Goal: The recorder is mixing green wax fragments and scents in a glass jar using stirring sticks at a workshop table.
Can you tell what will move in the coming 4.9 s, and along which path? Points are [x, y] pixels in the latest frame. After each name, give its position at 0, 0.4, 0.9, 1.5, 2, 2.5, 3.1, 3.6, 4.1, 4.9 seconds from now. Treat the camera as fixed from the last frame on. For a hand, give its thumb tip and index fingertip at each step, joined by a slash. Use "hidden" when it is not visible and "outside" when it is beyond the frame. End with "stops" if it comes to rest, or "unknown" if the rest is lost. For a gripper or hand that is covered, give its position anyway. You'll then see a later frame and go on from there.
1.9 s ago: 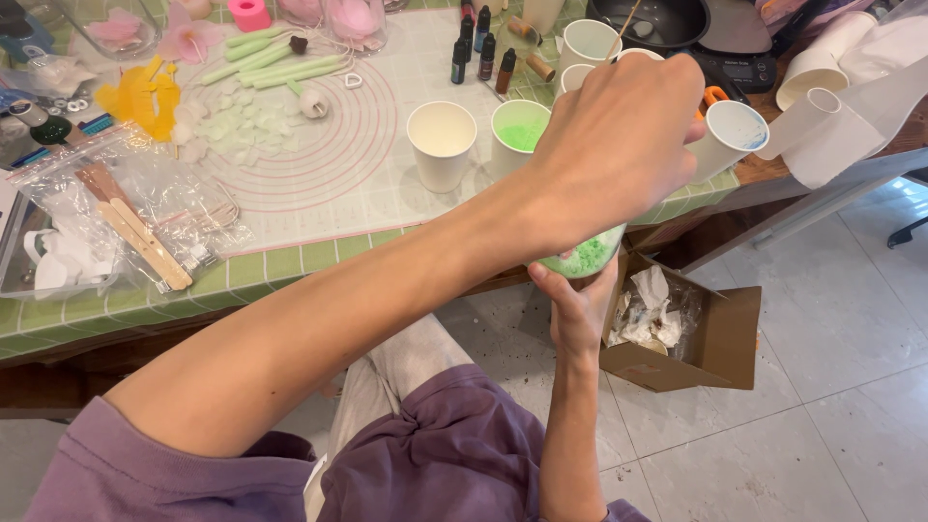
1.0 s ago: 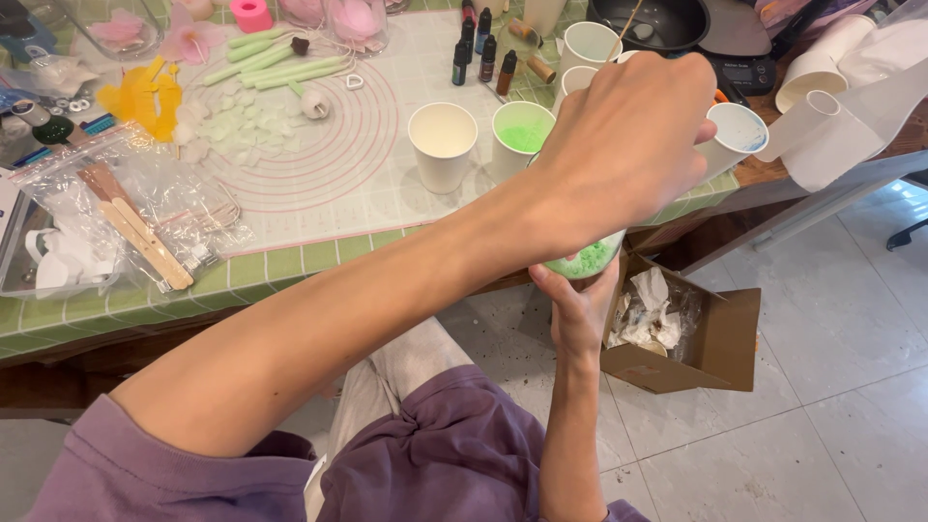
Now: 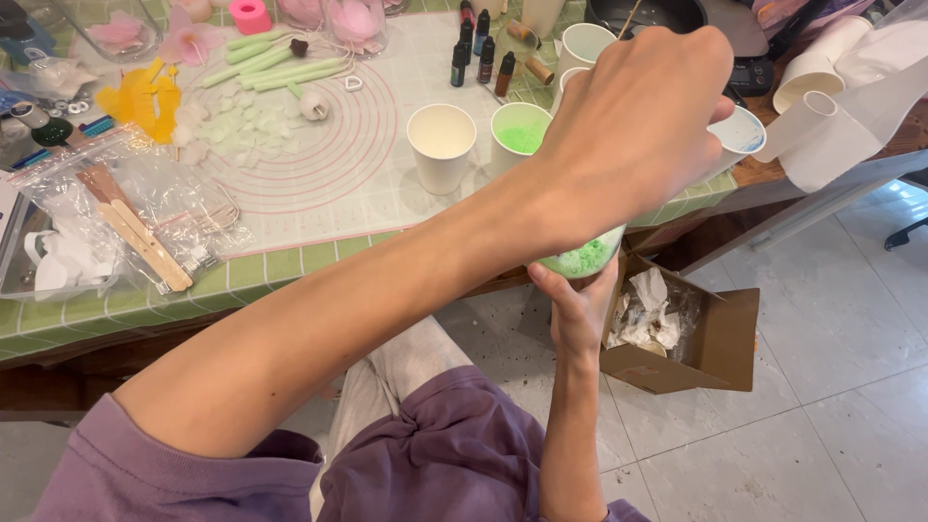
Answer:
left hand: [696, 126]/[684, 114] [693, 129]/[670, 123] [691, 112]/[672, 109] [696, 122]/[670, 110] [692, 120]/[664, 115] [693, 116]/[662, 113] [693, 123]/[671, 114] [693, 135]/[681, 117] [694, 117]/[679, 107] [698, 110]/[682, 101]

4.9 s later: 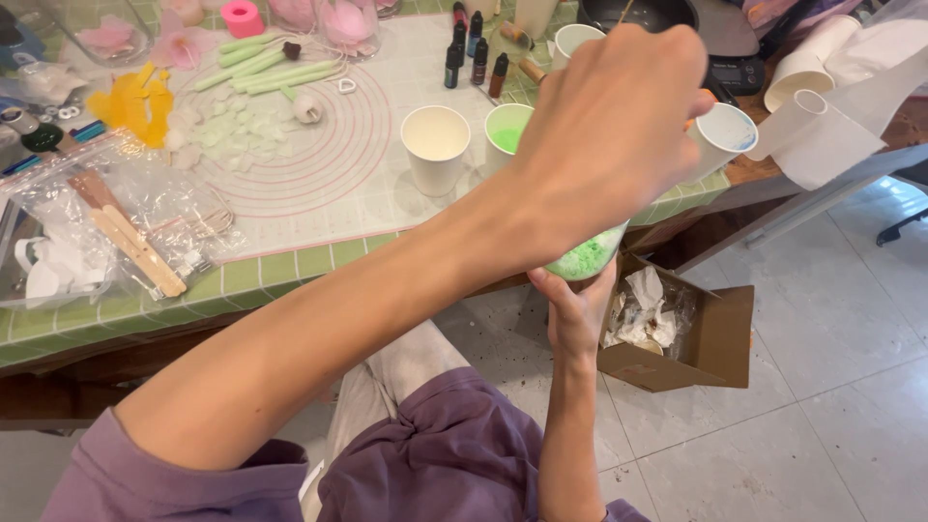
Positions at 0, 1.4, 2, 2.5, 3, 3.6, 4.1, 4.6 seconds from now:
glass jar of green wax with a wooden wick: [577, 245] [583, 227] stops
pink plastic stirring stick: hidden [589, 207] [588, 206] [591, 183] stops
left hand: [679, 117]/[664, 108] [647, 80]/[630, 116] [644, 78]/[631, 113] [643, 54]/[621, 100] [644, 60]/[625, 101] [644, 69]/[630, 105] stops

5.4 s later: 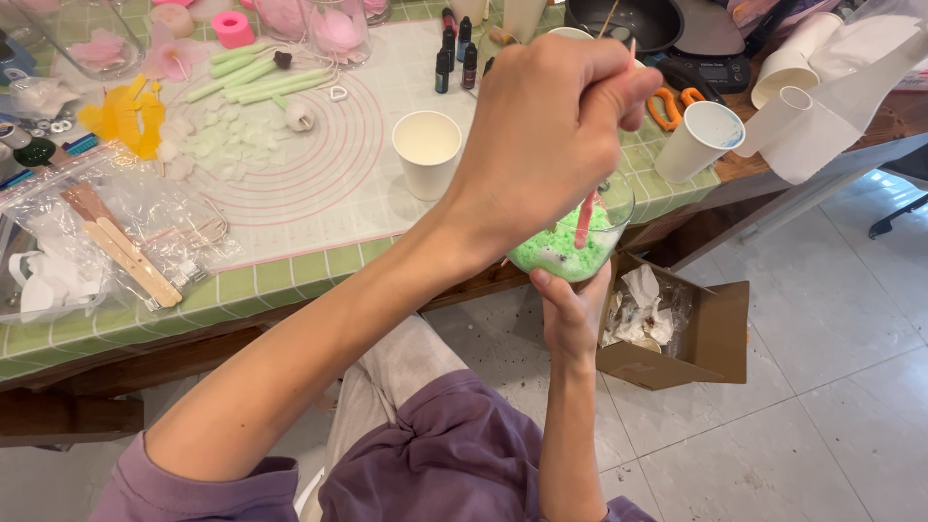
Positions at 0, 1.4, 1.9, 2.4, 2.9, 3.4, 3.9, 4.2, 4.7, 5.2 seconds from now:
glass jar of green wax with a wooden wick: [571, 231] [570, 234] [554, 220] [556, 220] [559, 221] [559, 220] [558, 220] [558, 219] [581, 252] [566, 231]
pink plastic stirring stick: [589, 202] [584, 205] hidden hidden hidden hidden hidden hidden [688, 76] [593, 162]
left hand: [641, 78]/[622, 112] [636, 87]/[625, 116] [714, 154]/[707, 137] [707, 175]/[707, 143] [700, 163]/[694, 139] [686, 164]/[690, 140] [688, 168]/[687, 139] [687, 171]/[688, 138] [691, 97]/[654, 128] [621, 76]/[613, 128]
right hand: [541, 274]/[572, 221] [538, 277]/[571, 219] [536, 276]/[574, 229] [537, 276]/[575, 226] [536, 277]/[571, 222] [539, 276]/[579, 222] [539, 279]/[580, 221] [538, 280]/[576, 222] [553, 281]/[577, 216] [560, 288]/[578, 209]

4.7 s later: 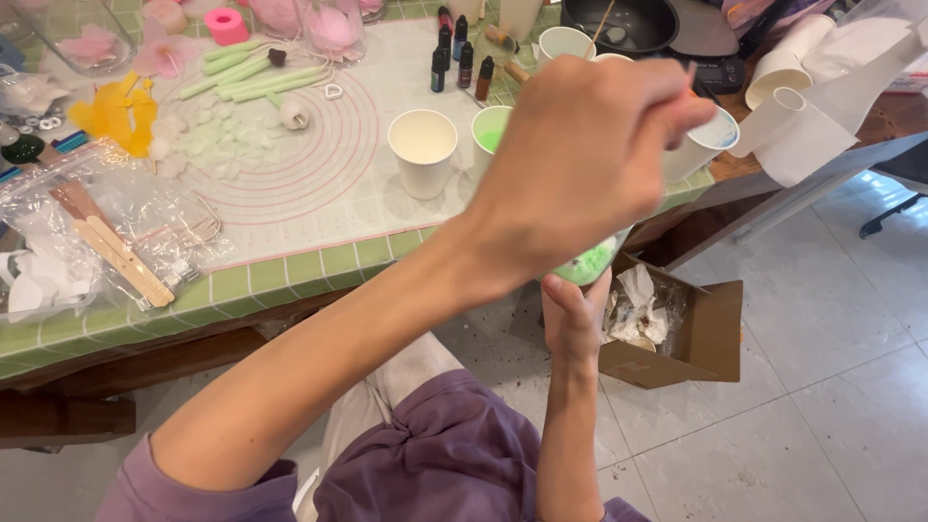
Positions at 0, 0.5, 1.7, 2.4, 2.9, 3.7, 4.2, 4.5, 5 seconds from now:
glass jar of green wax with a wooden wick: [580, 251] [565, 231] [564, 230] [567, 230] [573, 224] [480, 137] [554, 148] [585, 144] [573, 152]
pink plastic stirring stick: [690, 75] [594, 161] [597, 171] [565, 164] [565, 168] outside [387, 116] [406, 136] [418, 144]
left hand: [694, 97]/[656, 128] [623, 75]/[614, 127] [636, 81]/[616, 121] [585, 98]/[582, 135] [583, 109]/[580, 137] outside [350, 69]/[368, 89] [384, 103]/[398, 120] [401, 110]/[412, 124]
right hand: [551, 280]/[576, 216] [559, 287]/[577, 208] [554, 284]/[567, 213] [557, 286]/[578, 207] [546, 272]/[592, 209] [507, 191]/[485, 129] [545, 197]/[551, 139] [562, 194]/[597, 136] [553, 200]/[584, 149]

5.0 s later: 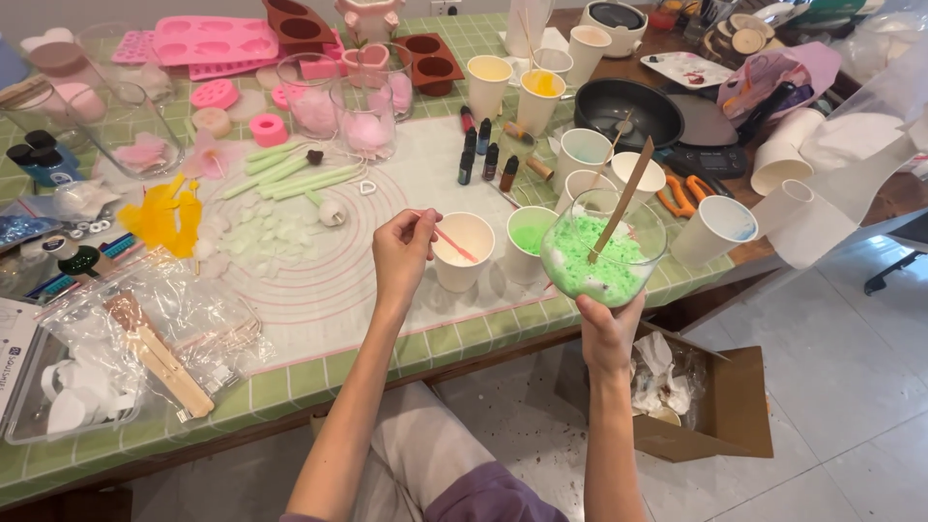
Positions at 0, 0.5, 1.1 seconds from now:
glass jar of green wax with a wooden wick: [602, 251] [665, 297] [655, 305]
pink plastic stirring stick: [447, 239] [434, 220] [537, 235]
left hand: [431, 210]/[440, 220] [411, 196]/[422, 204] [544, 230]/[537, 231]
right hand: [585, 300]/[611, 246] [643, 341]/[679, 280] [632, 344]/[677, 291]

